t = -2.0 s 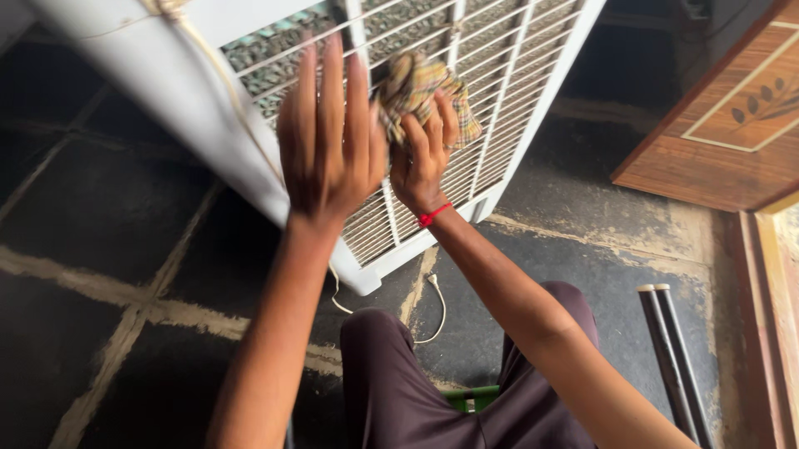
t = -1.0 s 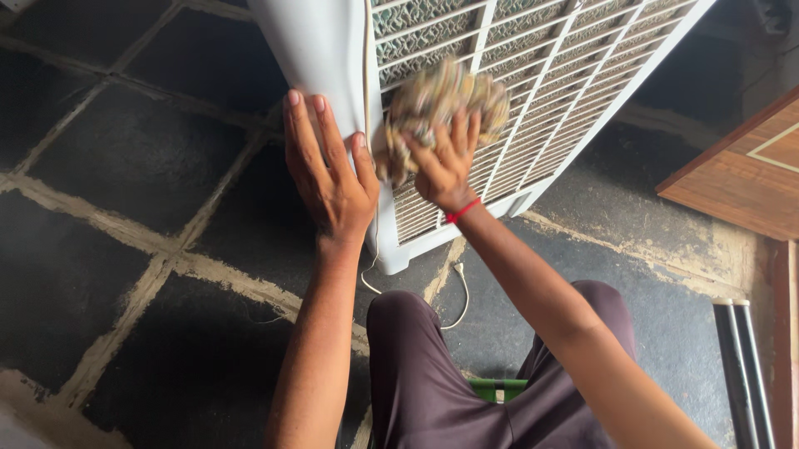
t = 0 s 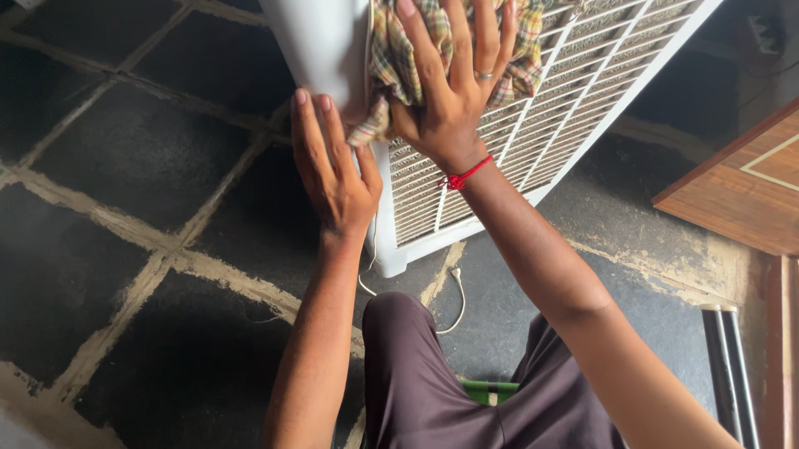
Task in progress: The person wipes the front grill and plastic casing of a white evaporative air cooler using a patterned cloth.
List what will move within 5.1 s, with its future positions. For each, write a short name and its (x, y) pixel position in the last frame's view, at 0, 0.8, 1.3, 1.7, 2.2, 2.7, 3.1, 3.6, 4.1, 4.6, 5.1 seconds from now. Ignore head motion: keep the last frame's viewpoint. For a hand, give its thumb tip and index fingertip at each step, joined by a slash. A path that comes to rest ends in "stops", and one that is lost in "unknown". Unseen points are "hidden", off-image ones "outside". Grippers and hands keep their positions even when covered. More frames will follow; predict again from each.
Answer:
plaid cleaning cloth: (447, 56) (474, 131) (425, 80) (500, 115) (484, 70) (515, 97) (545, 81) (475, 105) (485, 112) (531, 101) (556, 91)
left hand: (354, 136)/(324, 97) (354, 133)/(321, 95) (356, 145)/(307, 116) (350, 141)/(305, 113) (354, 137)/(311, 116) (421, 151)/(425, 128) (447, 146)/(448, 140) (424, 149)/(413, 138) (412, 163)/(416, 127) (442, 160)/(413, 114) (420, 147)/(419, 110)
right hand: (385, 80)/(412, 14) (455, 165)/(471, 137) (354, 141)/(361, 92) (447, 126)/(500, 103) (425, 92)/(445, 62) (478, 117)/(479, 101) (522, 108)/(519, 86) (441, 155)/(446, 106) (428, 136)/(441, 100) (498, 125)/(517, 85) (502, 106)/(525, 77)

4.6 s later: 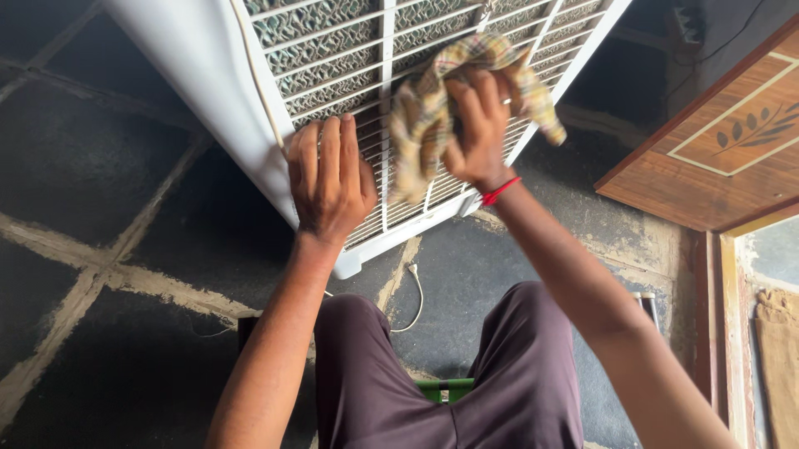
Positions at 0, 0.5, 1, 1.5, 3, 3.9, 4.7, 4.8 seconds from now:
plaid cleaning cloth: (468, 97) (492, 86) (565, 58) (568, 65) (566, 121) (561, 121) (492, 223) (479, 219)
white evaporative air cooler: (375, 106) (375, 106) (375, 106) (375, 106) (438, 118) (420, 118) stops
left hand: (380, 161)/(345, 114) (356, 148)/(351, 110) (353, 131)/(355, 116) (363, 127)/(367, 119) (421, 152)/(437, 107) (430, 147)/(435, 94) (465, 179)/(476, 138) (465, 167)/(465, 139)
right hand: (437, 122)/(453, 81) (442, 102)/(460, 72) (521, 75)/(526, 48) (522, 89)/(526, 73) (516, 149)/(529, 113) (508, 127)/(537, 84) (504, 175)/(508, 137) (504, 188)/(519, 133)

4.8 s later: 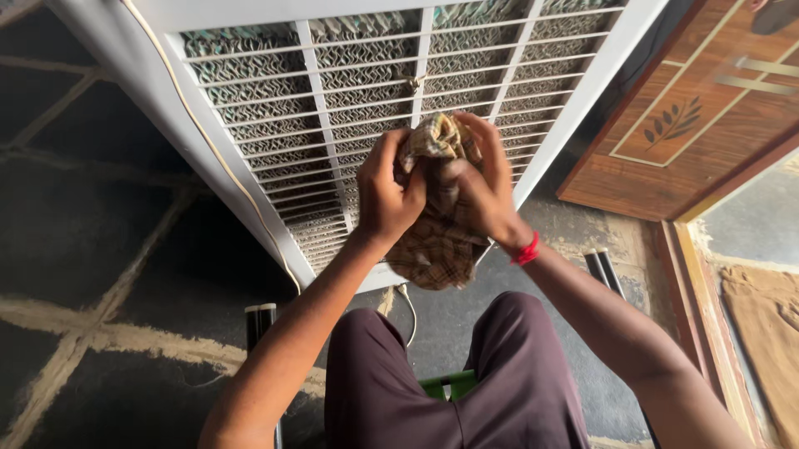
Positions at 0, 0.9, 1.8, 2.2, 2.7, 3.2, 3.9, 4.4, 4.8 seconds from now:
plaid cleaning cloth: (437, 200) (450, 109) (462, 118) (555, 110) (538, 112) (494, 123) (490, 162) (443, 181) (450, 163)
left hand: (419, 158)/(413, 133) (372, 153)/(370, 119) (365, 155)/(364, 119) (366, 153)/(366, 115) (367, 153)/(367, 116) (369, 156)/(368, 118) (414, 179)/(414, 143) (429, 177)/(430, 159) (399, 158)/(377, 125)
right hand: (453, 168)/(457, 120) (430, 95)/(438, 66) (473, 108)/(464, 82) (579, 71)/(592, 45) (551, 63)/(546, 49) (462, 132)/(473, 95) (446, 176)/(435, 161) (436, 173)/(435, 145) (478, 144)/(492, 113)

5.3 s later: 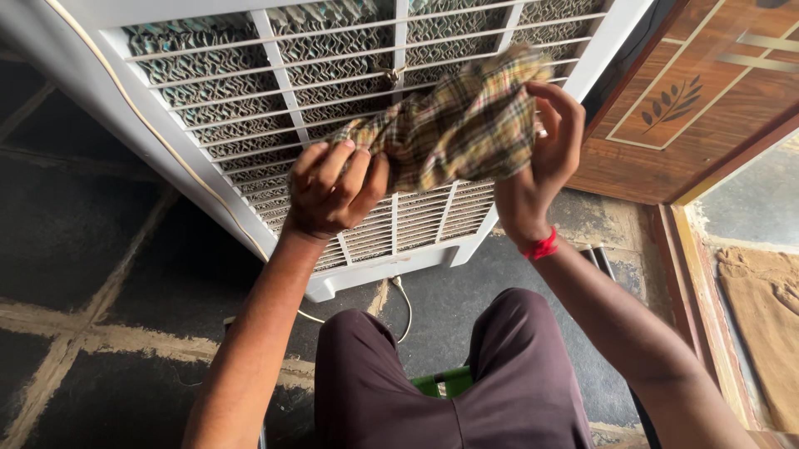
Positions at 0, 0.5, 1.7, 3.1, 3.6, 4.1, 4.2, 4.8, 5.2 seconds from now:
plaid cleaning cloth: (456, 127) (375, 68) (459, 92) (432, 75) (337, 67) (401, 113) (440, 113) (437, 126) (358, 122)
left hand: (377, 162)/(381, 158) (331, 101)/(293, 51) (410, 107)/(414, 91) (298, 83)/(290, 70) (230, 136)/(214, 109) (309, 154)/(290, 121) (310, 152)/(307, 125) (311, 153)/(310, 127) (307, 156)/(281, 135)
right hand: (499, 119)/(535, 84) (387, 97)/(416, 31) (445, 145)/(480, 102) (420, 138)/(485, 33) (289, 160)/(263, 92) (365, 154)/(350, 122) (408, 148)/(398, 121) (395, 165)/(389, 137) (334, 177)/(305, 139)

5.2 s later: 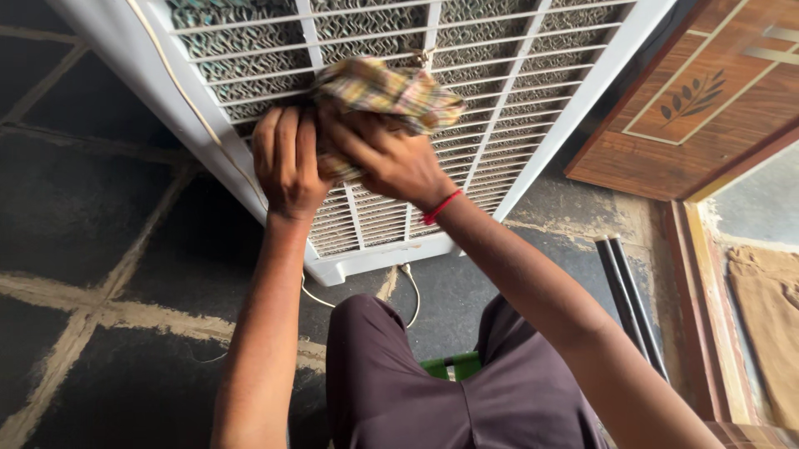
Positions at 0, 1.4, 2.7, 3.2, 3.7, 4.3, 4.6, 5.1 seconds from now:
plaid cleaning cloth: (381, 102) (519, 71) (557, 53) (465, 145) (426, 135) (459, 170) (422, 140) (453, 141)
left hand: (330, 133)/(306, 111) (303, 132)/(304, 114) (369, 88)/(362, 33) (474, 145)/(462, 76) (422, 94)/(410, 93) (446, 134)/(440, 85) (406, 91)/(400, 79) (423, 98)/(410, 92)
right hand: (354, 157)/(329, 117) (463, 124)/(465, 83) (520, 103)/(547, 44) (473, 183)/(451, 114) (451, 151)/(468, 75) (457, 158)/(449, 100) (431, 164)/(436, 112) (463, 154)/(453, 115)

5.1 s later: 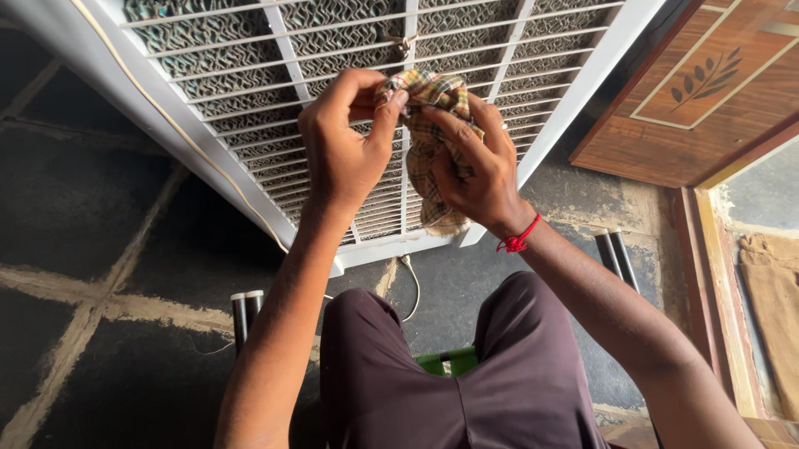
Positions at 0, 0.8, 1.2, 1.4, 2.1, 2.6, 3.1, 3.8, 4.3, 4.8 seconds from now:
plaid cleaning cloth: (434, 137) (488, 90) (446, 116) (495, 107) (463, 99) (455, 100) (440, 120) (475, 112) (460, 128) (419, 134)
left hand: (400, 92)/(386, 86) (345, 88)/(340, 45) (343, 95)/(340, 51) (345, 93)/(338, 49) (346, 96)/(340, 46) (353, 96)/(346, 47) (349, 98)/(339, 46) (342, 108)/(344, 58) (341, 112)/(343, 71) (354, 116)/(355, 84)
right hand: (447, 151)/(433, 109) (460, 82)/(452, 20) (445, 70)/(442, 1) (496, 58)/outside (462, 78)/(450, 33) (455, 110)/(457, 45) (432, 78)/(440, 43) (482, 72)/(468, 44) (474, 83)/(458, 66) (420, 113)/(416, 72)

